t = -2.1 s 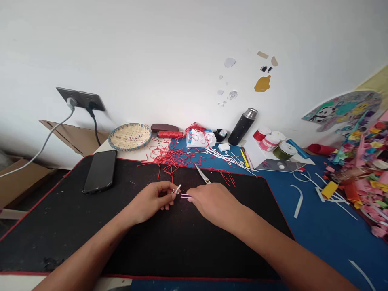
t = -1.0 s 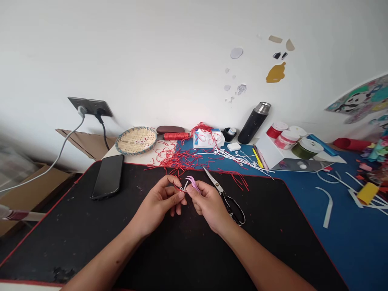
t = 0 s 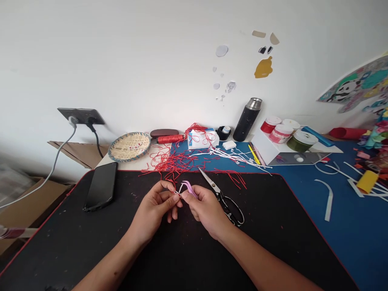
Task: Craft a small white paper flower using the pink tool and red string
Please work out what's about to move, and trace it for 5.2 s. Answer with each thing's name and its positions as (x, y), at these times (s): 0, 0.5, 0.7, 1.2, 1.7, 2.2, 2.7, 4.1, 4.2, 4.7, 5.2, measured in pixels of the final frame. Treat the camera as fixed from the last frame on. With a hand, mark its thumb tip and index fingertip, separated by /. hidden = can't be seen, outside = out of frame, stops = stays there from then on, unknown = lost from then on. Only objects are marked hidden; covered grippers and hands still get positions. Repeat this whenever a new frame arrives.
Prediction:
left hand: (183, 194)/(175, 193) (183, 194)/(175, 192) (183, 194)/(174, 193) (183, 194)/(175, 193) (181, 194)/(173, 192) (182, 195)/(175, 194) (183, 195)/(174, 194) (179, 190)/(177, 182) (178, 190)/(178, 184) (181, 192)/(181, 185) (183, 195)/(182, 186)
right hand: (180, 191)/(187, 201) (180, 191)/(186, 201) (180, 191)/(185, 201) (180, 191)/(185, 201) (185, 188)/(185, 198) (181, 192)/(187, 201) (180, 193)/(188, 201) (188, 185)/(185, 192) (188, 186)/(184, 192) (183, 191)/(180, 203) (187, 190)/(182, 198)

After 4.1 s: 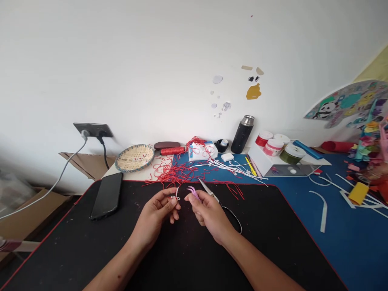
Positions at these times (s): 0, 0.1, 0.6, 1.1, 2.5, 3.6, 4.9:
pink curved tweezers: (195, 193) (193, 194) (186, 199) (188, 197) (185, 203) (183, 198) (184, 196)
right hand: (188, 193)/(186, 201) (189, 194)/(184, 201) (184, 199)/(181, 212) (188, 199)/(182, 207) (184, 204)/(182, 211) (184, 201)/(179, 199) (187, 200)/(187, 206)

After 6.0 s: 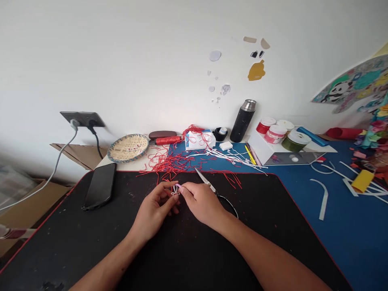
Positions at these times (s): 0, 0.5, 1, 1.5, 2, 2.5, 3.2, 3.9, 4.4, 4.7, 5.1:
pink curved tweezers: (179, 186) (179, 186) (180, 185) (180, 186) (180, 184) (179, 185) (179, 187) (178, 187) (186, 179) (187, 180) (188, 181)
right hand: (181, 187)/(181, 199) (181, 187)/(180, 198) (181, 187)/(179, 195) (183, 187)/(182, 197) (182, 186)/(180, 194) (181, 188)/(179, 196) (180, 191)/(178, 195) (179, 191)/(179, 196) (182, 180)/(178, 185) (180, 182)/(182, 189) (181, 184)/(184, 190)

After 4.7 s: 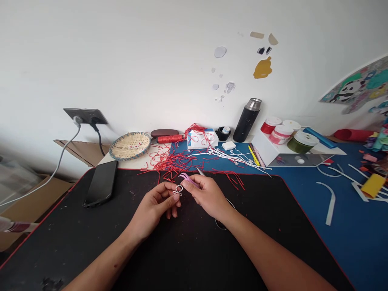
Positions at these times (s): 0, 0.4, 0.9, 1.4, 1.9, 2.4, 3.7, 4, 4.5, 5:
left hand: (182, 193)/(180, 192) (184, 195)/(182, 192) (183, 192)/(179, 197) (182, 194)/(179, 200) stops
right hand: (182, 181)/(183, 189) (182, 184)/(185, 190) (181, 183)/(186, 190) (179, 186)/(188, 191) (178, 188)/(188, 193) (179, 184)/(188, 191) (178, 185)/(185, 190) stops

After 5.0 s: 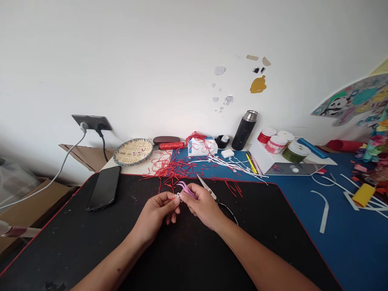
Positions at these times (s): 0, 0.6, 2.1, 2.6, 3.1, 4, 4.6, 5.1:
pink curved tweezers: (187, 190) (188, 190) (181, 189) (181, 189) (181, 190) (180, 192) (179, 194) (179, 196)
small white paper flower: (179, 197) (179, 197) (173, 191) (173, 191) (173, 192) stops
left hand: (184, 198)/(178, 207) (184, 198)/(178, 206) (176, 192)/(174, 200) stops
right hand: (178, 192)/(183, 196) (178, 193)/(183, 196) (181, 190)/(178, 201) (181, 191)/(178, 201) (181, 193)/(179, 202) (179, 194)/(177, 205) (177, 195)/(176, 207) (176, 195)/(176, 209)

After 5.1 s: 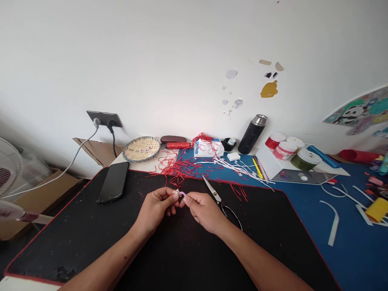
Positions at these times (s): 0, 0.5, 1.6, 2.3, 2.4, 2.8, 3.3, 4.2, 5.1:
pink curved tweezers: (184, 195) (183, 195) (197, 187) (194, 194) (194, 193) (195, 193) (194, 193) (193, 192) (189, 197)
small white paper flower: (178, 192) (177, 194) (178, 193) (181, 200) (181, 200) (181, 200) (184, 203) (181, 200) (179, 206)
left hand: (183, 194)/(179, 200) (182, 195)/(179, 200) (183, 195)/(178, 199) (183, 201)/(178, 206) (182, 201)/(178, 206) (182, 201)/(178, 207) (188, 204)/(182, 208) (182, 191)/(178, 194) (182, 192)/(180, 195)
right hand: (182, 194)/(181, 207) (182, 198)/(180, 209) (188, 189)/(189, 194) (183, 199)/(181, 195) (183, 199)/(181, 196) (183, 199)/(181, 197) (184, 195)/(185, 200) (185, 195)/(186, 200) (180, 201)/(183, 205)

